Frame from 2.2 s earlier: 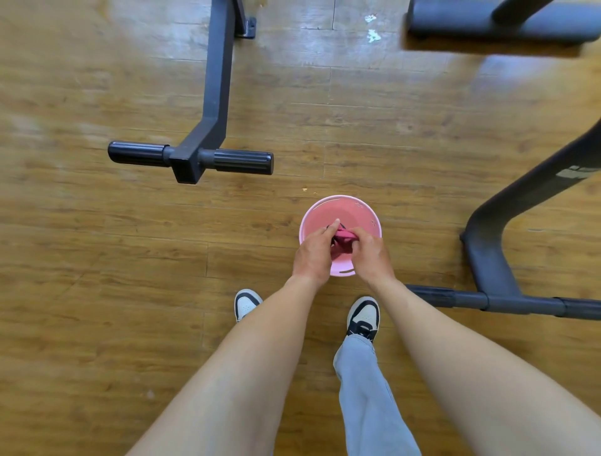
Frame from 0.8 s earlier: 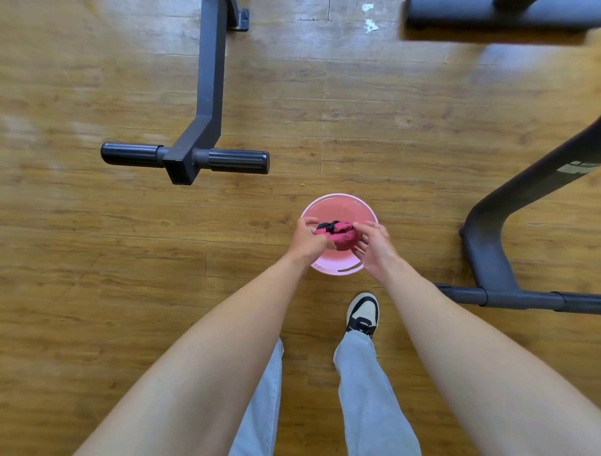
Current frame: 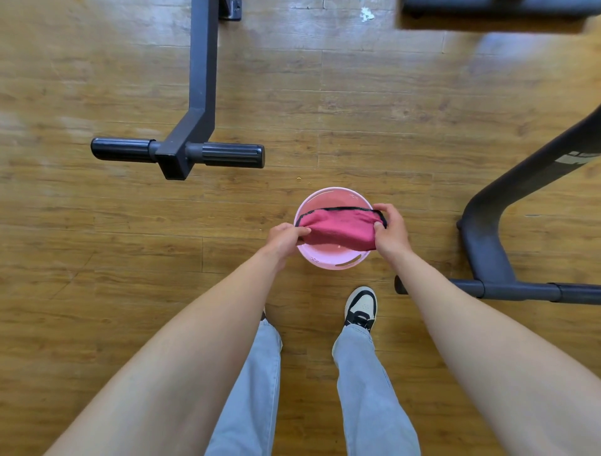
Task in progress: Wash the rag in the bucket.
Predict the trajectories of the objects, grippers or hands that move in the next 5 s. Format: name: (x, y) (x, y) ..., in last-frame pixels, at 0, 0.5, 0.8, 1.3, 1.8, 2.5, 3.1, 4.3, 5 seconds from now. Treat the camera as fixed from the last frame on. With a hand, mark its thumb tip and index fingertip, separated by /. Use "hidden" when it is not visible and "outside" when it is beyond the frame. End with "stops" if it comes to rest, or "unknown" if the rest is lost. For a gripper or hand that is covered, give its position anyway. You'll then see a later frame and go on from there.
pink rag with black trim: (341, 228) (331, 225) (333, 220) (335, 230) (332, 232) (329, 231) (334, 241) (328, 234) (333, 227)
left hand: (308, 233)/(301, 232) (279, 225)/(283, 221) (279, 226)/(285, 218) (295, 230)/(297, 222) (297, 222)/(297, 226) (338, 211)/(336, 211) (312, 211)/(325, 224) (317, 231)/(306, 222) (314, 226)/(303, 232)
right hand: (379, 223)/(372, 207) (380, 217)/(375, 209) (384, 218)/(387, 196) (361, 250)/(363, 218) (362, 246)/(374, 244) (318, 253)/(324, 244) (354, 218)/(335, 220) (360, 220)/(348, 221) (358, 221)/(360, 232)

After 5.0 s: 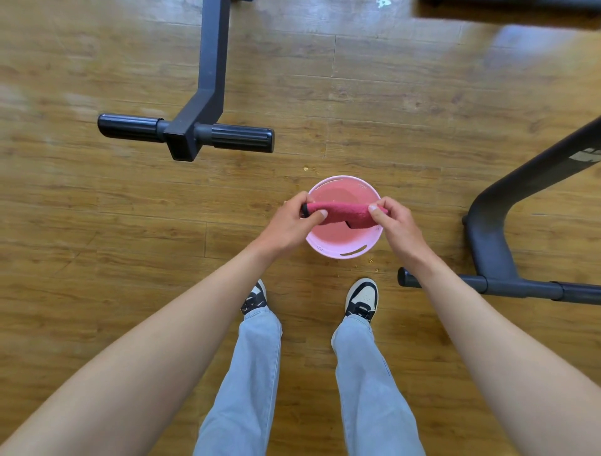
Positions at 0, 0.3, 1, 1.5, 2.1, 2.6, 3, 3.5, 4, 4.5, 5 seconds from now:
pink rag with black trim: (344, 213) (345, 222) (345, 246) (351, 246) (347, 230) (341, 224) (346, 228) (350, 230) (356, 237) (345, 221) (338, 224)
left hand: (324, 211)/(314, 217) (332, 206)/(325, 204) (321, 238)/(336, 243) (344, 261)/(350, 221) (336, 216)/(339, 212) (326, 223)/(334, 231) (341, 234)/(344, 240) (364, 246)/(352, 244) (366, 249)/(358, 251) (353, 222)/(335, 214) (324, 217)/(330, 220)
right hand: (370, 208)/(371, 220) (365, 205)/(365, 209) (331, 264)/(337, 254) (339, 264)/(341, 258) (355, 222)/(352, 224) (352, 223)/(346, 229) (359, 227)/(359, 226) (338, 208)/(354, 220) (366, 233)/(364, 229) (347, 238)/(347, 235) (338, 227)/(344, 223)

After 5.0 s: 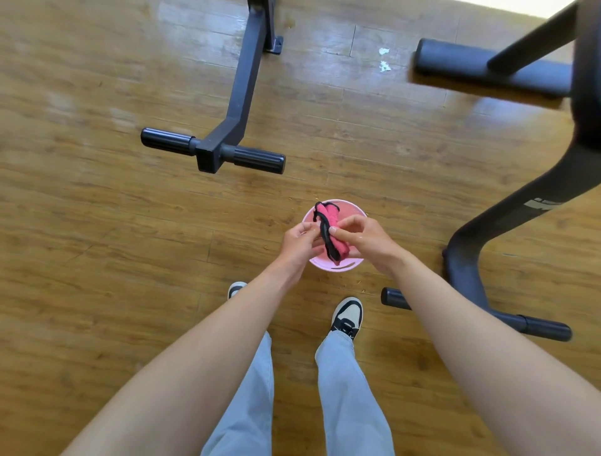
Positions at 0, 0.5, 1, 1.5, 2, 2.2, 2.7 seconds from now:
pink rag with black trim: (331, 231) (324, 227) (298, 232) (291, 236) (302, 233) (303, 229) (300, 227)
left hand: (320, 225)/(325, 228) (312, 227)/(310, 219) (290, 217)/(298, 211) (285, 222)/(274, 228) (288, 227)/(282, 225) (287, 225)/(284, 223) (292, 244)/(296, 233)
right hand: (331, 233)/(335, 231) (340, 238)/(339, 221) (303, 235)/(307, 223) (302, 228)/(304, 227) (321, 229)/(316, 228) (320, 226)/(315, 224) (306, 225)/(300, 228)

